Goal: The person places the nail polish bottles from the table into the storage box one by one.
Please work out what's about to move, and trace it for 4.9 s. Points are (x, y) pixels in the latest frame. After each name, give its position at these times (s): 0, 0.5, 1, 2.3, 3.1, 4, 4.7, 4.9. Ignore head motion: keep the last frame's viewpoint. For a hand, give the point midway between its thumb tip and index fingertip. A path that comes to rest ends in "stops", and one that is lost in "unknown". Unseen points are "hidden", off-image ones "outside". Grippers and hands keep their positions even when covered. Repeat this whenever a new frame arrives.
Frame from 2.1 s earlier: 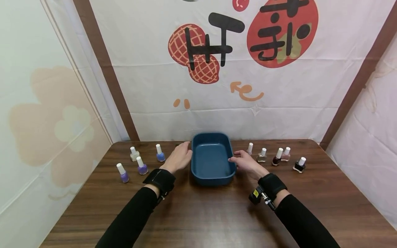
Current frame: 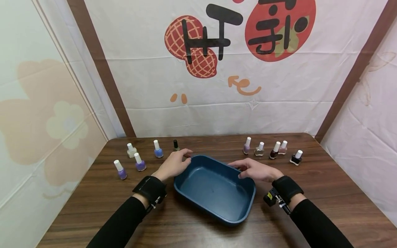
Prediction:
left hand: (184, 155) (182, 163) (180, 170) stops
right hand: (224, 170) (220, 167) (220, 169) (239, 138) (239, 142) stops

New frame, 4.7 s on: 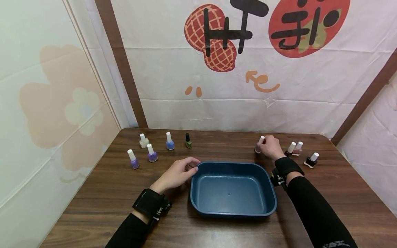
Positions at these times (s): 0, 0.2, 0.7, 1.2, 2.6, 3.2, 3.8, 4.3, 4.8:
lilac nail polish bottle with white cap: (259, 145) (260, 144) (258, 141) (250, 139) (219, 155) (211, 164) (205, 171) (203, 172) (203, 173)
right hand: (253, 143) (252, 143) (249, 142) (241, 140) (209, 156) (202, 164) (196, 171) (194, 173) (192, 174)

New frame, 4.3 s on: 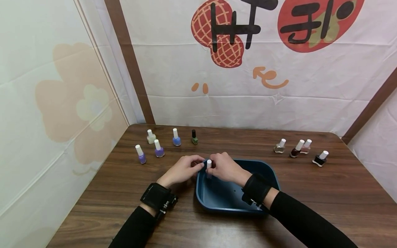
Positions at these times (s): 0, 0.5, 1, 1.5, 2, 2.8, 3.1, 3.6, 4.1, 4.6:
right hand: (200, 170) (198, 170) (199, 171) (200, 171) (200, 169) (210, 160) (216, 153) (237, 144) (258, 140) (270, 139)

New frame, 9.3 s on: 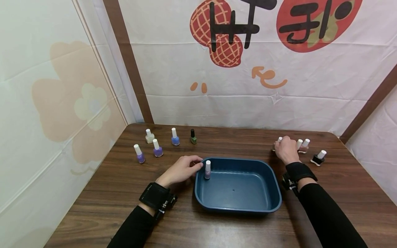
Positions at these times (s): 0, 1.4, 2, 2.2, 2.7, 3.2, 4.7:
silver-grey nail polish bottle with white cap: (277, 144) (271, 134) (262, 133) (258, 133) (247, 137) (238, 142) (224, 157)
right hand: (269, 144) (265, 135) (256, 133) (250, 133) (238, 136) (229, 140) (214, 157)

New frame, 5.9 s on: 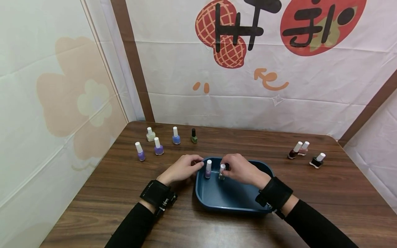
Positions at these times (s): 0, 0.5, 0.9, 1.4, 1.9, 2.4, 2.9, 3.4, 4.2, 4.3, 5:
right hand: (212, 170) (212, 171) (211, 172) (211, 170) (211, 169) (211, 168) (212, 167) (216, 160) (241, 146) (245, 145) (273, 147)

